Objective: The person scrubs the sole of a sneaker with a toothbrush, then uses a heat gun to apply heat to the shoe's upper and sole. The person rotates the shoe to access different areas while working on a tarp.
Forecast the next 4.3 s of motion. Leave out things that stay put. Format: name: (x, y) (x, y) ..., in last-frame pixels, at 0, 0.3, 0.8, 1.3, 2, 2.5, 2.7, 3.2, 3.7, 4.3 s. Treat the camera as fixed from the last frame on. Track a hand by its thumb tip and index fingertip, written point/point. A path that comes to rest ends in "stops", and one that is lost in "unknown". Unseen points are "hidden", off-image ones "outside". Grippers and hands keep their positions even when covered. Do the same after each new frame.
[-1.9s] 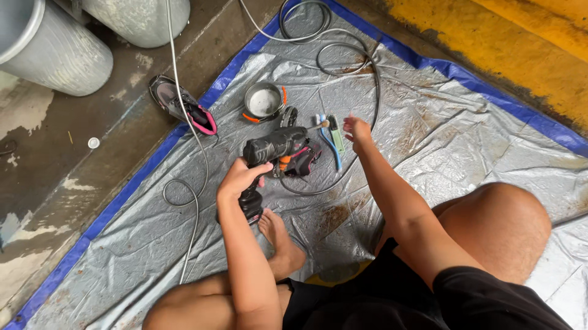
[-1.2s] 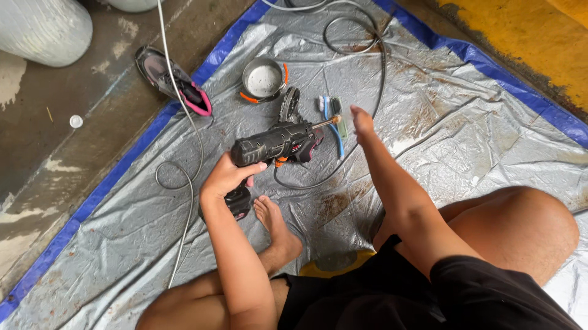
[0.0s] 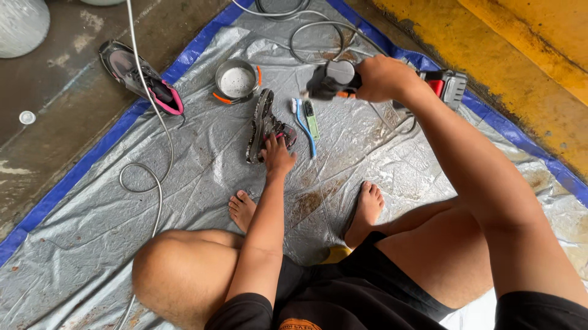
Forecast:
black cordless pressure washer gun: (347, 81) (348, 82) (359, 83) (362, 78) (362, 80) (367, 80) (367, 70) (368, 76) (348, 81) (336, 114)
blue toothbrush: (305, 128) (305, 128) (305, 128) (298, 110) (303, 121) (300, 120) (301, 120) (304, 116) (302, 132) (302, 132)
left hand: (296, 152)/(282, 137) (304, 149)/(296, 136) (319, 154)/(314, 132) (311, 137)/(299, 120) (307, 126)/(302, 125) (302, 124)/(302, 119) (299, 123)/(298, 118) (297, 119)/(297, 114) (267, 129)/(266, 129) (252, 146)/(252, 153)
right hand: (367, 90)/(365, 90) (357, 99)/(361, 89) (370, 101)/(372, 89) (371, 97)/(376, 88) (368, 102)/(381, 89) (375, 99)/(387, 88) (373, 93)/(389, 84) (376, 97)/(389, 85) (358, 103)/(369, 91) (346, 133)/(358, 119)

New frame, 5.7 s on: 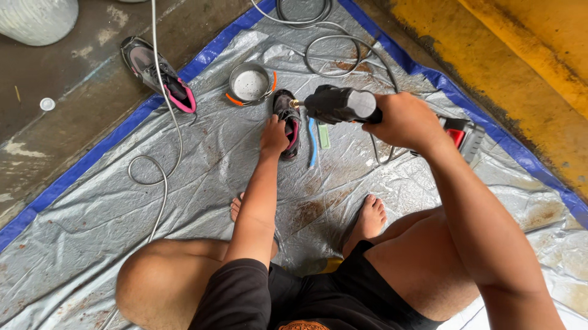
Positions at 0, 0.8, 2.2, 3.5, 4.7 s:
black cordless pressure washer gun: (354, 106) (346, 129) (370, 119) (337, 151) (322, 149)
black and gray sneaker with pink lining: (287, 124) (287, 141) (274, 133) (272, 136) (283, 111)
left hand: (285, 135)/(283, 126) (266, 119)/(268, 106) (281, 138)/(290, 125) (263, 134)/(266, 116) (279, 131)/(278, 101)
right hand: (361, 128)/(372, 117) (365, 147)/(366, 133) (383, 138)/(399, 130) (361, 165)/(352, 151) (345, 153)/(334, 145)

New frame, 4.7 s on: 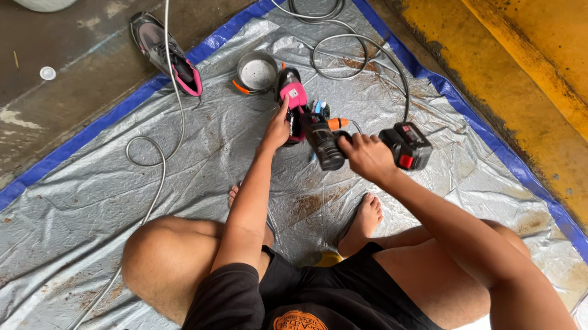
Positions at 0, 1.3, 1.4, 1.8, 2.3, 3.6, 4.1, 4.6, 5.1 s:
black cordless pressure washer gun: (331, 143) (327, 159) (326, 161) (327, 154) (331, 158) (348, 159) (340, 152) (349, 147) (345, 144)
black and gray sneaker with pink lining: (291, 104) (286, 130) (286, 130) (282, 130) (279, 103) (274, 107) (293, 123) (298, 131) (292, 85)
left hand: (287, 123)/(289, 92) (288, 143)/(278, 125) (289, 134)/(276, 124) (281, 132)/(274, 131) (270, 117)/(272, 122) (270, 120)/(269, 119) (286, 118)/(283, 121) (301, 126)/(290, 130) (284, 102)/(279, 69)
right hand: (354, 149)/(343, 140) (348, 163)/(341, 157) (347, 164)/(337, 157) (347, 173)/(337, 158) (357, 173)/(347, 159) (376, 179)/(360, 156) (364, 173)/(355, 154) (367, 166)/(363, 146) (374, 159)/(366, 149)

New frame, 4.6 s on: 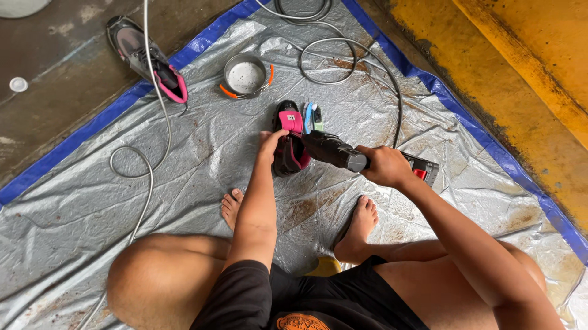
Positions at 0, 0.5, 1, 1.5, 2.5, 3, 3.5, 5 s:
black cordless pressure washer gun: (343, 153) (338, 152) (341, 154) (336, 165) (338, 168) (335, 170) (331, 177) (359, 166)
black and gray sneaker with pink lining: (289, 137) (282, 92) (276, 81) (272, 114) (269, 123) (286, 139) (267, 126) (258, 117)
left hand: (292, 131)/(281, 136) (274, 109)/(268, 76) (269, 96)/(296, 76) (271, 112)/(253, 90) (264, 135)/(250, 108) (282, 149)/(277, 129) (259, 131)/(256, 109) (250, 123)/(251, 95)
right hand: (362, 172)/(356, 152) (369, 166)/(361, 156) (367, 162)/(363, 153) (368, 179)/(357, 165) (370, 190)/(354, 167) (366, 188)/(351, 165) (366, 198)/(349, 175) (396, 185)/(378, 162)

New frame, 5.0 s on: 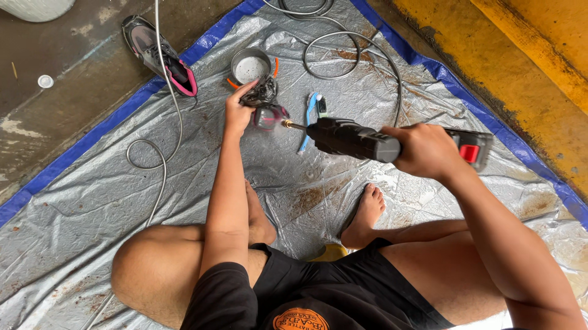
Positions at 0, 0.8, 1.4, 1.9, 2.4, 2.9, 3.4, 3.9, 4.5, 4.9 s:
black cordless pressure washer gun: (362, 142) (366, 164) (355, 155) (345, 147) (342, 148) (349, 137) (348, 134) (334, 134) (326, 133) (331, 134)
black and gray sneaker with pink lining: (265, 102) (258, 117) (259, 111) (259, 88) (259, 85) (265, 78) (281, 82) (287, 97) (290, 103) (286, 100)
left hand: (258, 108)/(258, 80) (248, 119)/(250, 108) (253, 113)/(251, 93) (252, 93)/(245, 70) (260, 89)/(253, 80) (265, 79)/(258, 53) (276, 85)/(286, 66) (280, 96)/(291, 79) (278, 104)/(295, 85) (275, 102)/(289, 83)
right hand: (399, 159)/(381, 137) (407, 167)/(390, 163) (395, 177)/(373, 152) (380, 159)/(365, 147) (375, 147)/(364, 141) (372, 143)/(373, 135) (382, 146)/(372, 135) (361, 144)/(354, 133) (352, 139)/(340, 129) (358, 143)/(345, 131)

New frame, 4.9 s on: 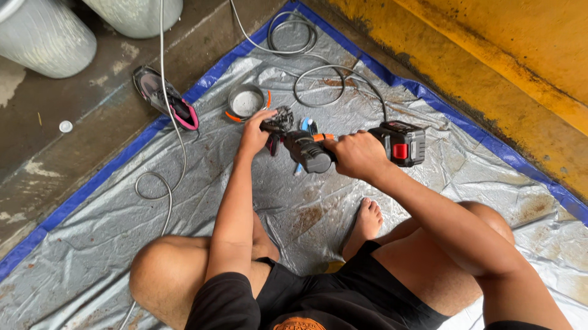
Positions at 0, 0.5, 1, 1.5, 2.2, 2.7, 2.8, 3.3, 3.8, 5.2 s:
black cordless pressure washer gun: (316, 151) (322, 150) (332, 153) (350, 144) (347, 122) (341, 124) (338, 122) (344, 116) (342, 133) (356, 121)
black and gray sneaker with pink lining: (277, 126) (275, 124) (273, 124) (272, 159) (272, 136) (272, 142) stops
left hand: (267, 130)/(278, 112) (267, 125)/(274, 108) (271, 123)/(268, 104) (276, 139)/(268, 131) (288, 157)/(262, 138) (268, 152)/(260, 135) (273, 155)/(260, 135) (275, 152)/(259, 137) (257, 148)/(253, 143) (260, 152)/(242, 134)
right hand: (341, 158)/(329, 148) (350, 157)/(335, 144) (358, 161)/(347, 150) (371, 158)/(365, 135) (364, 139)/(372, 128) (351, 143)/(368, 134) (349, 143)/(364, 133) (355, 136)/(370, 126) (357, 147)/(368, 136) (361, 148)/(367, 144)

